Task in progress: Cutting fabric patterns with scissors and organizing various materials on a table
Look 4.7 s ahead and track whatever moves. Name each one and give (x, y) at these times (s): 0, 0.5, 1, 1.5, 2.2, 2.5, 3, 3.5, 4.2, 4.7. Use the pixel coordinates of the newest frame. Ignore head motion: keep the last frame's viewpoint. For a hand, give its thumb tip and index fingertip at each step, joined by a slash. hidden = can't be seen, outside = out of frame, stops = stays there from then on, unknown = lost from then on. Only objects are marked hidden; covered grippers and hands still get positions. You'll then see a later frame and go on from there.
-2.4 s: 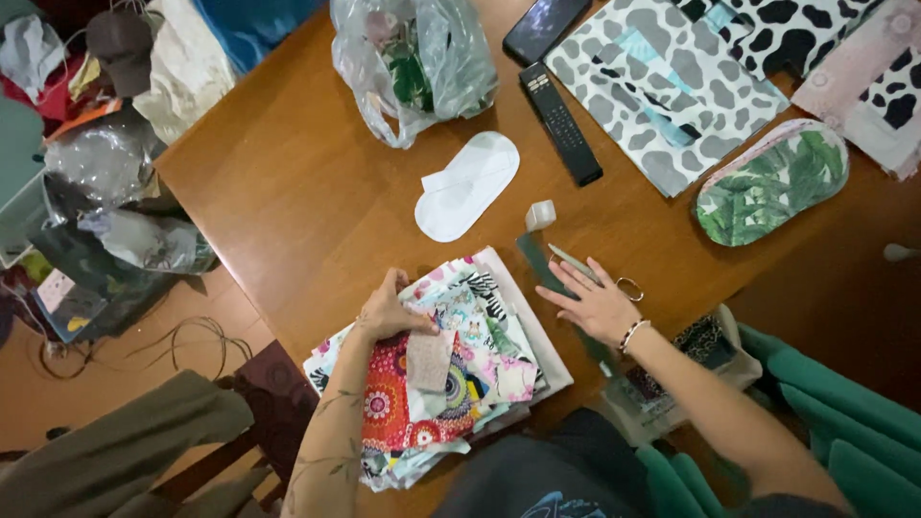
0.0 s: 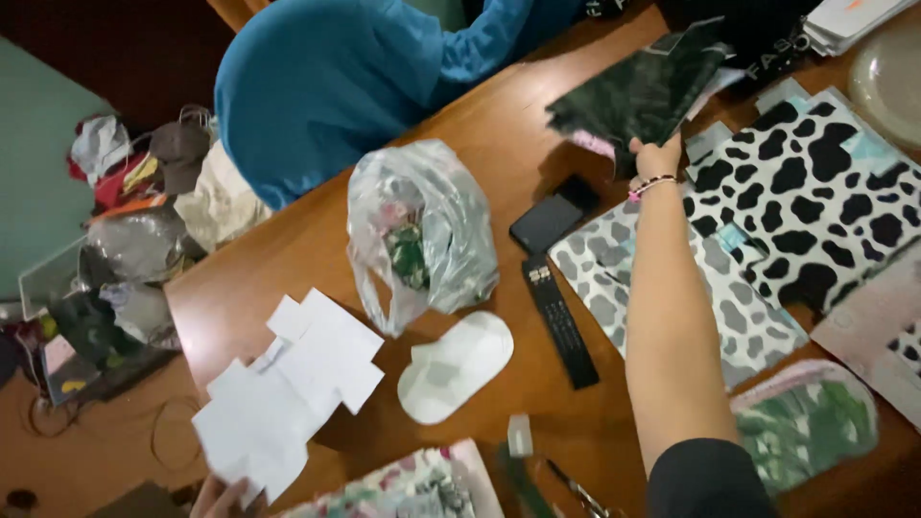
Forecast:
camouflage fabric pieces: (640, 94) (502, 357) outside outside outside stops
large tabbed paper pattern: (285, 391) (299, 392) (299, 392) (299, 392) (299, 392) (299, 392) (288, 383) (240, 380) outside outside
white oval paper pattern: (455, 367) (455, 367) (455, 367) (455, 367) (455, 367) (455, 367) (462, 366) (448, 395) outside outside
left hand: (254, 484)/(244, 465) outside/(263, 511) outside outside outside (268, 469)/(247, 470) (272, 452)/(224, 455) (215, 453)/(206, 442) outside outside
right hand: (637, 144)/(667, 117) (513, 381)/(508, 335) outside/(380, 496) outside outside (419, 431)/(429, 408) (454, 372)/(441, 333) (447, 407)/(438, 357) outside outside

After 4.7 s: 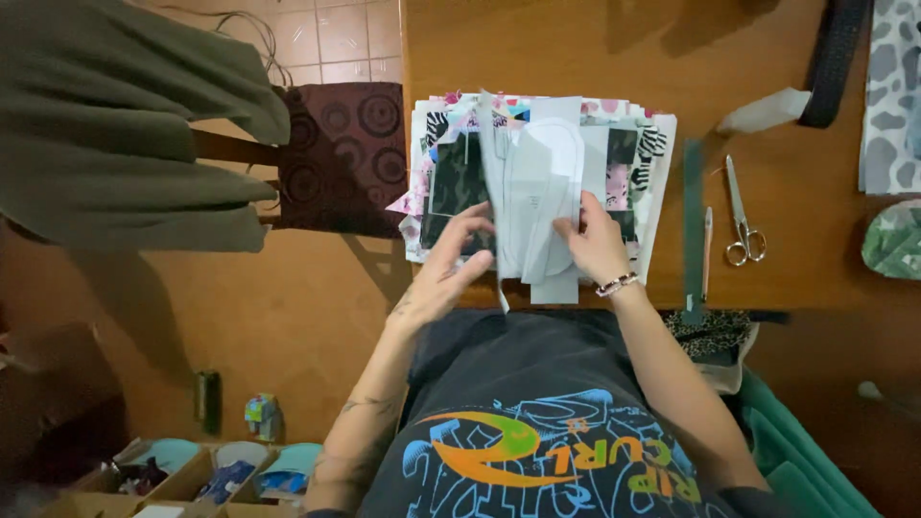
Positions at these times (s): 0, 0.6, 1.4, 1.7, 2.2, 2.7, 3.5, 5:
stack of colorful printed fabrics: (538, 187) (538, 187) (538, 187) (538, 187) (538, 187) (538, 187) (538, 187) (504, 119)
large tabbed paper pattern: (530, 201) (555, 199) (567, 182) (520, 198) (526, 197) (529, 188) (495, 103) (495, 103)
left hand: (490, 255)/(496, 231) (533, 241)/(535, 222) (562, 247)/(540, 194) (530, 235)/(537, 210) (533, 238)/(523, 177) (523, 230)/(522, 168) (490, 199)/(483, 165) (453, 116)/(421, 99)
right hand: (553, 219)/(572, 196) (584, 193)/(589, 183) (617, 183)/(619, 161) (553, 155)/(540, 140) (529, 201)/(546, 157) (527, 203)/(544, 157) (607, 196)/(636, 175) (570, 215)/(566, 224)

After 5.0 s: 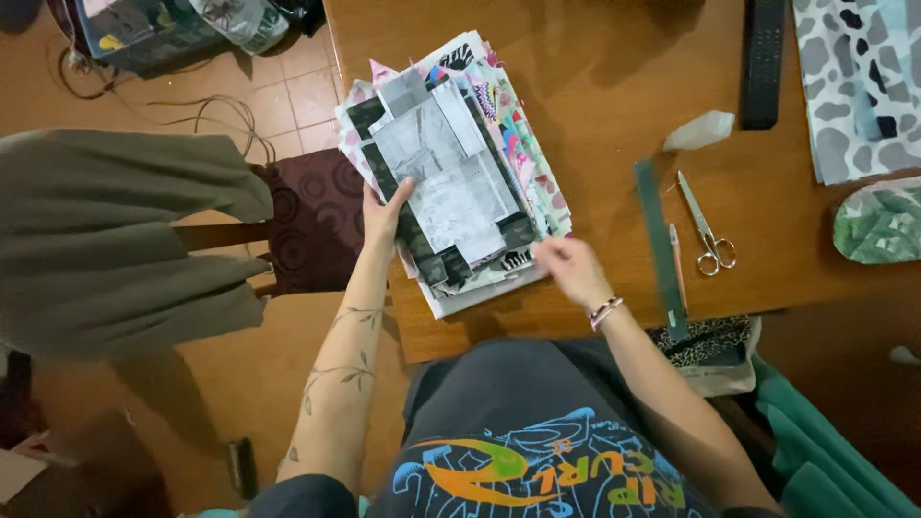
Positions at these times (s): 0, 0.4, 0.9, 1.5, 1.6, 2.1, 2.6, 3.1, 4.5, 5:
stack of colorful printed fabrics: (458, 176) (461, 173) (495, 178) (468, 168) (462, 162) (429, 43) (404, 149) stops
green leaf-print oval fabric stack: (879, 222) (879, 222) (879, 222) (879, 222) (879, 222) (879, 222) (879, 222) (878, 226) (505, 284) (504, 284)
left hand: (410, 181)/(379, 168) (367, 193)/(385, 185) (503, 313)/(497, 285) (489, 266)/(492, 266) (484, 256)/(489, 254) (452, 148)/(452, 146) (519, 210)/(531, 233) (679, 275)/(670, 289) (500, 291)/(454, 247) (489, 290)/(479, 263)
right hand: (535, 256)/(534, 264) (616, 222)/(592, 275) (640, 313)/(646, 352) (628, 369)/(585, 375) (627, 368)/(586, 375) (603, 337)/(583, 346) (897, 280)/(887, 302) (903, 223)/outside (514, 280)/(531, 239) (524, 274)/(521, 275)

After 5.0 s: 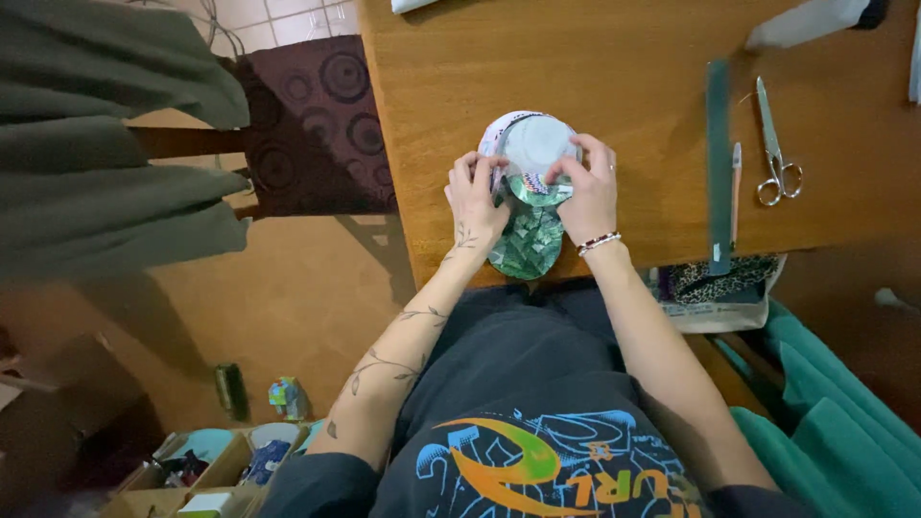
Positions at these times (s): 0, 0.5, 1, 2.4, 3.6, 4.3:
green leaf-print oval fabric stack: (528, 196) (528, 195) (527, 195) (525, 195) (520, 193) (561, 191)
left hand: (513, 201)/(505, 166) (509, 199)/(503, 199) (516, 203)/(502, 179) (515, 197)/(471, 155) (511, 198)/(485, 170) (532, 181)/(529, 164)
right hand: (557, 182)/(555, 181) (568, 186)/(574, 169) (556, 183)/(568, 169) (547, 181)/(589, 151) (532, 196)/(558, 180) (569, 191)/(589, 167)

